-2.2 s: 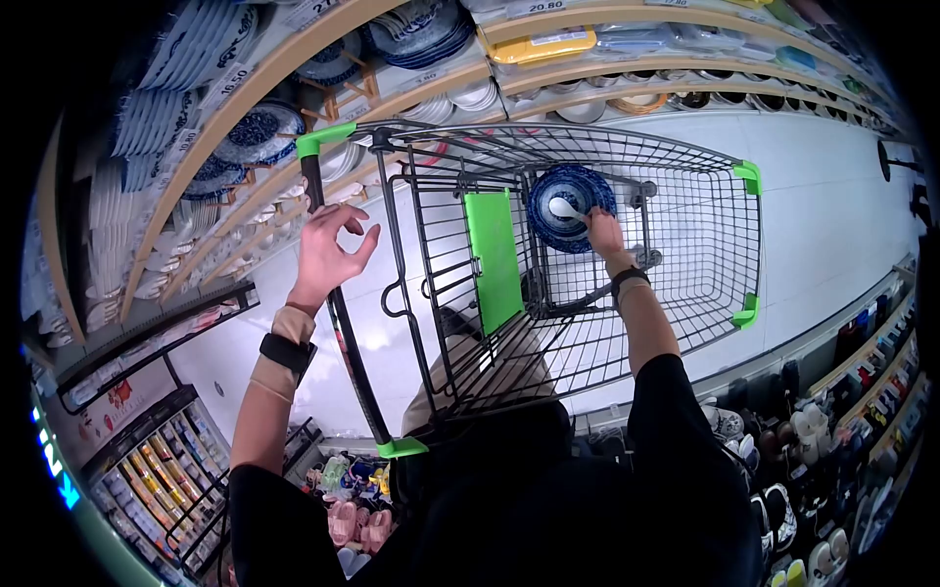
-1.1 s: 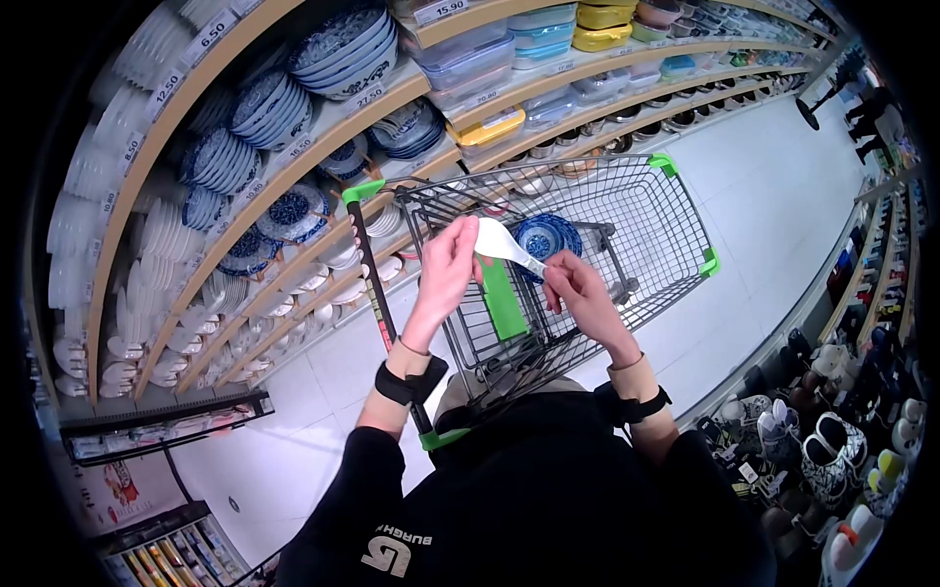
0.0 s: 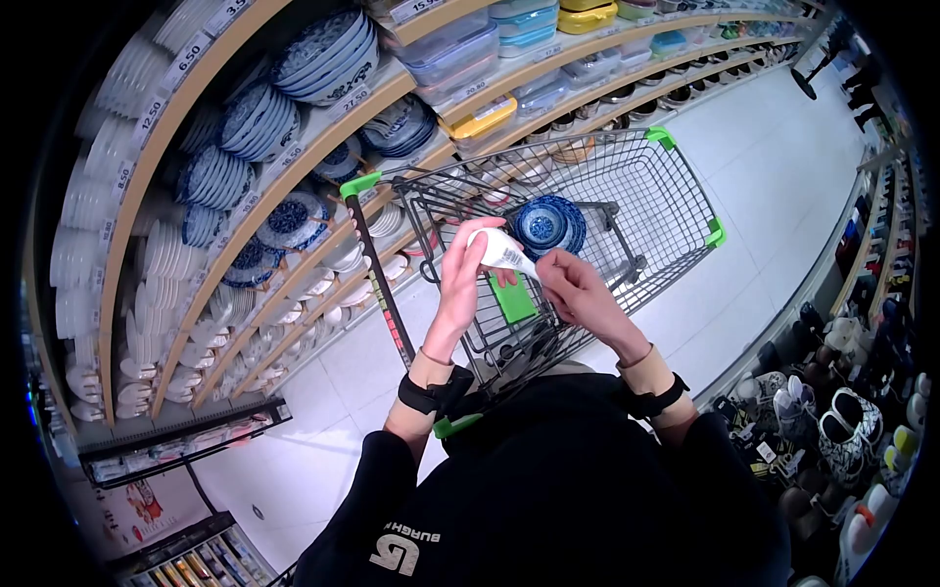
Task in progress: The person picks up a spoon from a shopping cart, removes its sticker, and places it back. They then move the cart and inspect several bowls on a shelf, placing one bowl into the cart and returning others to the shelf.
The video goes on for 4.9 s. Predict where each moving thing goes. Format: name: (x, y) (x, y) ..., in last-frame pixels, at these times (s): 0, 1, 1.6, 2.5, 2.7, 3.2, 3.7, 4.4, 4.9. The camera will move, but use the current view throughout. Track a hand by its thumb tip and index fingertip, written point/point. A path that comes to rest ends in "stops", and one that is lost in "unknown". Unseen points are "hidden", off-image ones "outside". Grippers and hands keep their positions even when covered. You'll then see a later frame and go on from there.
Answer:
white ceramic spoon with blue-patterned handle: (510, 257) (509, 309) (508, 321) (508, 327) (509, 325) (517, 302) (515, 289) (508, 273) (508, 279)
left hand: (479, 232)/(503, 222) (537, 255)/(553, 277) (512, 298)/(557, 282) (505, 314)/(557, 289) (512, 303)/(558, 286) (516, 280)/(525, 252) (498, 259)/(508, 266) (465, 251)/(495, 259) (468, 248)/(495, 263)
right hand: (540, 269)/(532, 278) (489, 327)/(481, 353) (486, 340)/(477, 368) (487, 348)/(476, 373) (490, 344)/(482, 376) (504, 322)/(499, 331) (531, 298)/(516, 317) (562, 263)/(546, 266) (532, 294)/(535, 278)

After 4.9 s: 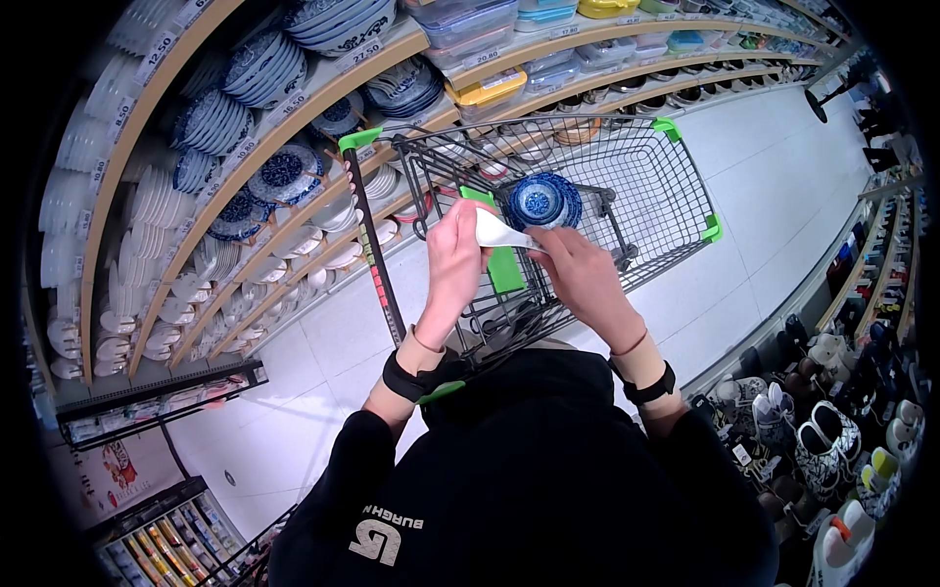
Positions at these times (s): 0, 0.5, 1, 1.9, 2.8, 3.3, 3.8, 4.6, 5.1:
white ceramic spoon with blue-patterned handle: (507, 236) (513, 237) (512, 238) (512, 243) (502, 297) (384, 322) (322, 358) (309, 365) (315, 347)
wire shopping cart with green trim: (555, 217) (555, 217) (555, 217) (555, 217) (555, 217) (555, 217) (428, 264) (501, 239) (542, 218)
left hand: (468, 201)/(494, 220) (477, 198)/(499, 220) (500, 213)/(513, 210) (498, 219)/(515, 204) (495, 307)/(502, 313) (355, 344)/(366, 351) (315, 371)/(327, 376) (302, 376)/(314, 382) (307, 360)/(318, 367)
right hand: (530, 254)/(535, 238) (541, 252)/(531, 284) (539, 253)/(528, 287) (531, 261)/(523, 268) (516, 288)/(512, 304) (406, 317)/(417, 316) (382, 308)/(397, 292) (436, 313)/(462, 311) (473, 304)/(498, 301)

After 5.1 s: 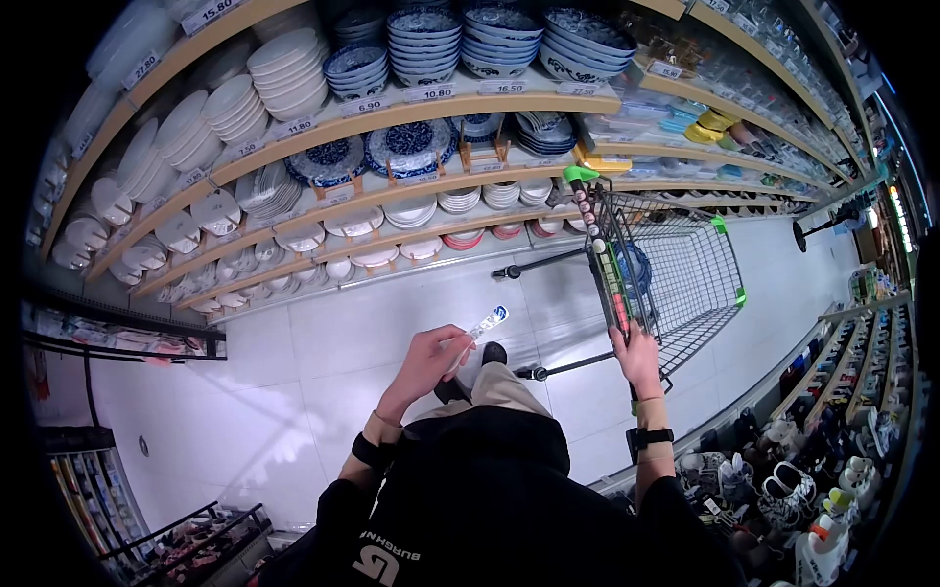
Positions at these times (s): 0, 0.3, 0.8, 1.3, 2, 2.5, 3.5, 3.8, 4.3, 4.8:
white ceramic spoon with blue-patterned handle: (483, 327) (501, 296) (564, 227) (604, 229) (577, 198) (570, 131) (526, 155) (536, 168) (543, 164) (537, 137)
wire shopping cart with green trim: (656, 279) (660, 276) (671, 267) (680, 267) (643, 255) stops
left hand: (467, 339)/(472, 351) (486, 304)/(490, 316) (554, 232)/(554, 245) (593, 231)/(590, 245) (576, 201)/(577, 204) (538, 118)/(567, 101) (511, 126)/(515, 149) (524, 144)/(521, 165) (529, 142)/(524, 158) (529, 118)/(521, 129)
right hand: (614, 329)/(627, 331) (624, 328)/(637, 333) (649, 320)/(661, 327) (668, 308)/(680, 320) (604, 210)/(601, 218) (599, 157)/(602, 133) (557, 174)/(550, 191) (565, 187)/(558, 201) (562, 180)/(564, 183) (552, 149)/(552, 152)

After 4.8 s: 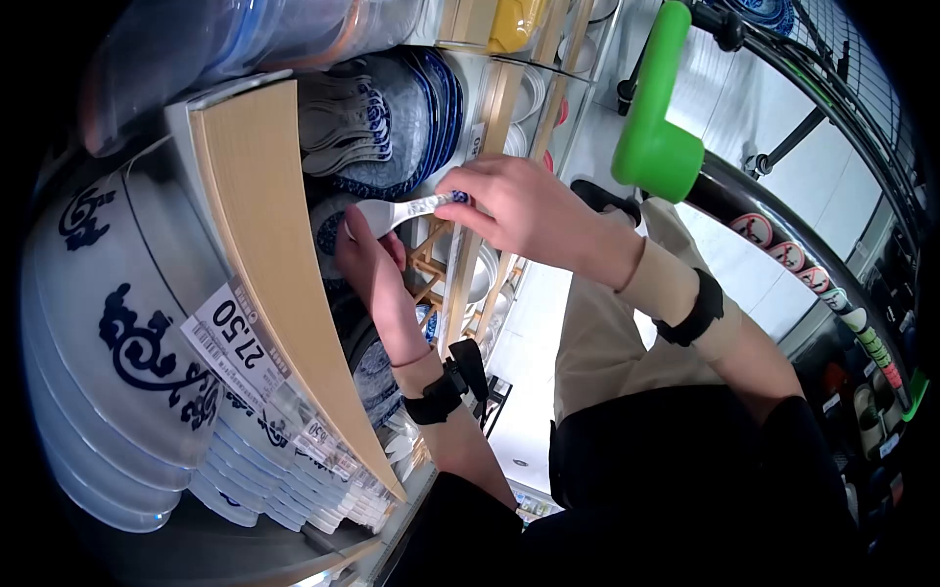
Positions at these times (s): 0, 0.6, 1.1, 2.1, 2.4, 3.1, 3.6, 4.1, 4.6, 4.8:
white ceramic spoon with blue-patterned handle: (399, 211) (338, 159) (331, 155) (333, 149) hidden hidden hidden hidden hidden hidden
left hand: (349, 205)/(377, 216) (310, 176)/(326, 182) (307, 162)/(313, 170) (319, 145)/(310, 156) (303, 144)/(286, 145) (308, 131)/(289, 131) (300, 72)/(289, 71) (301, 81)/(292, 74) (300, 75)/(289, 66) (297, 82)/(287, 85)
right hand: (442, 216)/(449, 196) (401, 165)/(385, 152) (364, 144)/(358, 133) (365, 138)/(369, 136) (359, 125)/(355, 114) (366, 133)/(374, 130) (373, 133)/(369, 103) (362, 120)/(351, 88) (367, 126)/(357, 87) (370, 132)/(362, 84)

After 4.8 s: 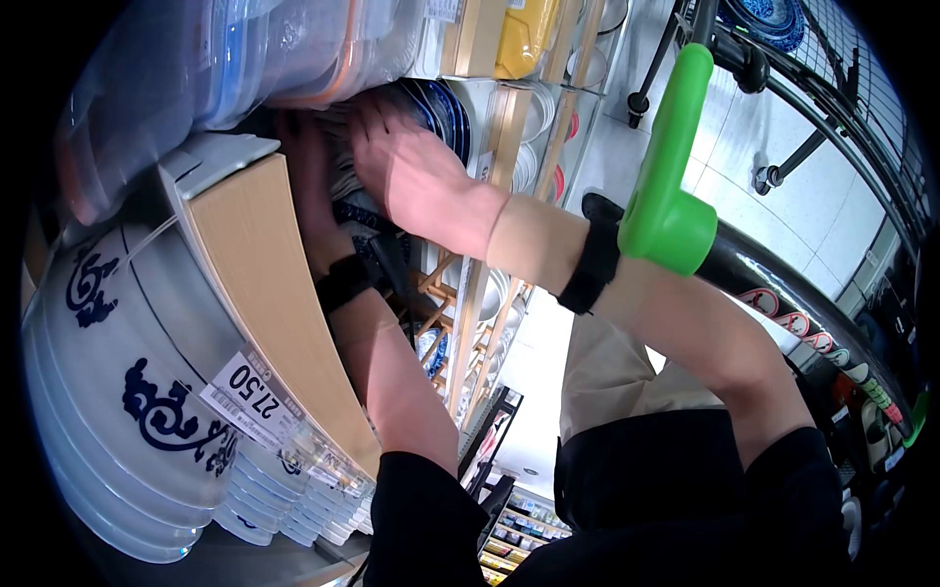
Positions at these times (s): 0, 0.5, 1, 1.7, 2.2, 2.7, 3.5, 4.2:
left hand: (301, 107)/(292, 108) (308, 128)/(308, 128) (307, 170)/(311, 170) (301, 149)/(296, 147) (306, 124)/(297, 124) (300, 113)/(294, 107) (295, 105)/(289, 92) (300, 146)/(304, 137)
right hand: (377, 163)/(366, 112) (398, 220)/(379, 149) (396, 239)/(380, 176) (398, 199)/(381, 146) (392, 194)/(378, 139) (381, 179)/(371, 120) (374, 166)/(363, 106) (384, 169)/(374, 116)

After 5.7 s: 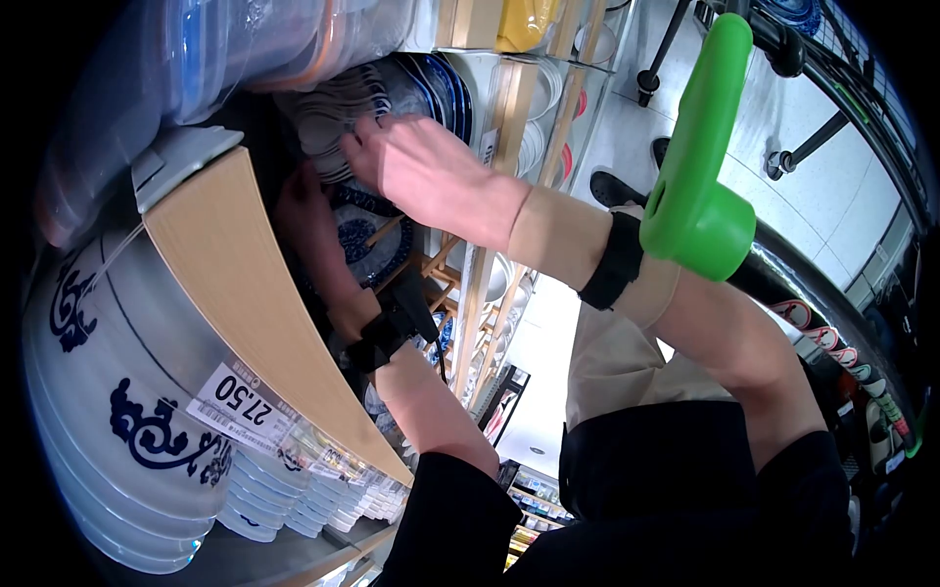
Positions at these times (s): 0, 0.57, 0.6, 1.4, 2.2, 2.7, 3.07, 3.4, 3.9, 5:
white ceramic spoon with blue-patterned handle: hidden hidden hidden hidden hidden hidden hidden hidden (321, 117) (329, 93)
left hand: (308, 160)/(309, 161) (319, 154)/(309, 156) (320, 153)/(307, 154) (325, 101)/(295, 91) (307, 89)/(295, 87) (298, 112)/(296, 97) (316, 86)/(302, 80) (329, 126)/(299, 113) (349, 149)/(337, 139) (340, 123)/(334, 102)
right hand: (389, 171)/(361, 136) (382, 164)/(360, 133) (380, 162)/(359, 130) (394, 153)/(376, 107) (356, 230)/(372, 150) (337, 174)/(362, 89) (360, 208)/(353, 125) (399, 163)/(378, 136) (367, 143)/(374, 140) (395, 115)/(386, 103)

